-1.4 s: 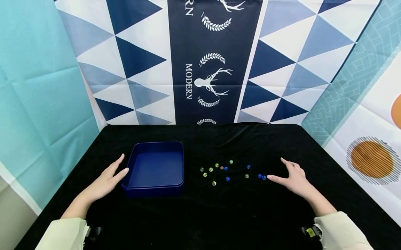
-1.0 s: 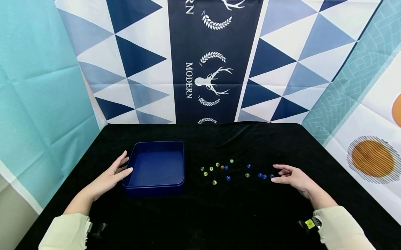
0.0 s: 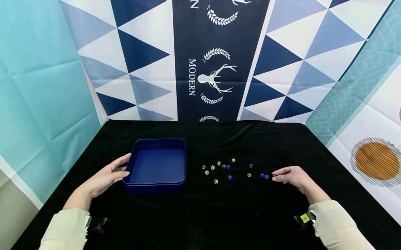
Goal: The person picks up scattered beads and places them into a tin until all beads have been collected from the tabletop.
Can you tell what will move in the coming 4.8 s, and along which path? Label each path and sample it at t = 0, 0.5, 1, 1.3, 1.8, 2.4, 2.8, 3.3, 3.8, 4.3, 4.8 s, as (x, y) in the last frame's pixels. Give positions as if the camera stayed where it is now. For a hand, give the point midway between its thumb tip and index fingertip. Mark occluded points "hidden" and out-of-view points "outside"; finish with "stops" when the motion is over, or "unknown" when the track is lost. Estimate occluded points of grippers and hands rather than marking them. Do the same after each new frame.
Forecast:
blue glass bead: (274, 176) (275, 171) (272, 167) (271, 165) (266, 163) (256, 160) (249, 160) (242, 158) (235, 157) (227, 156) (217, 154)
right hand: (279, 177) (280, 172) (279, 168) (278, 166) (274, 164) (263, 161) (257, 161) (249, 159) (241, 159) (233, 158) (223, 155)

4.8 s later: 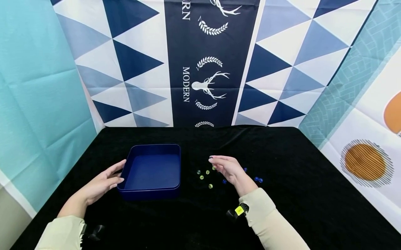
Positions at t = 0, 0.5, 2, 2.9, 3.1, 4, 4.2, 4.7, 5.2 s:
blue glass bead: (211, 158) (203, 160) (179, 160) (166, 163) (141, 194) stops
right hand: (217, 159) (208, 160) (178, 157) (166, 159) (166, 158) (173, 162) (175, 162) (182, 167) unknown

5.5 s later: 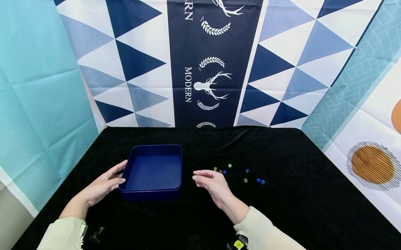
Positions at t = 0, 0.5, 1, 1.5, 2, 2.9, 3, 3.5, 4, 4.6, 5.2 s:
blue glass bead: (263, 182) (263, 182) (263, 182) (263, 182) (263, 182) (263, 182) (263, 182) (263, 182) (262, 181) (261, 176) (256, 171)
right hand: (200, 175) (216, 179) (229, 178) (242, 177) (250, 173) (268, 172) (268, 174) (269, 183) (268, 183) (267, 178) (263, 172)

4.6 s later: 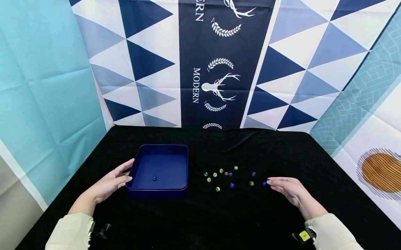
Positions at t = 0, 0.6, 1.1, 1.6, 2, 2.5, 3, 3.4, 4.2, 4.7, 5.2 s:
blue glass bead: (268, 180) (263, 175) (255, 171) (246, 168) (237, 165) (229, 164) (219, 162) (211, 161) (192, 158) (178, 158) (170, 157)
right hand: (275, 182) (271, 176) (263, 172) (252, 168) (243, 166) (234, 165) (225, 162) (216, 161) (197, 158) (183, 158) (175, 157)

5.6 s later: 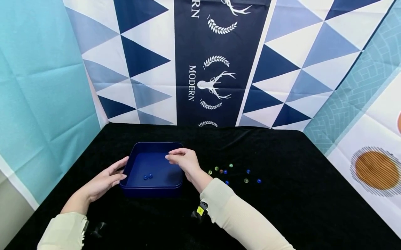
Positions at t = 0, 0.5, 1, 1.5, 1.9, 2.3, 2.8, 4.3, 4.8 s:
right hand: (174, 155) (180, 158) (188, 163) (202, 167) (214, 167) (223, 167) (232, 168) (263, 172) (264, 181)

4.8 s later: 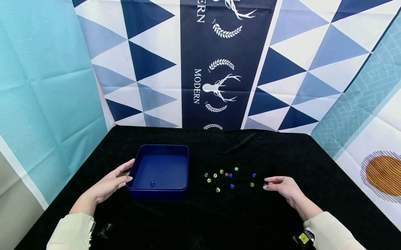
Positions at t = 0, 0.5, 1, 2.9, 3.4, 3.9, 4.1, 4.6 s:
blue glass bead: (266, 184) (266, 184) (265, 180) (236, 167) (227, 165) (219, 164) (215, 164) (207, 162)
right hand: (271, 184) (271, 186) (269, 182) (242, 167) (233, 166) (225, 165) (221, 165) (213, 162)

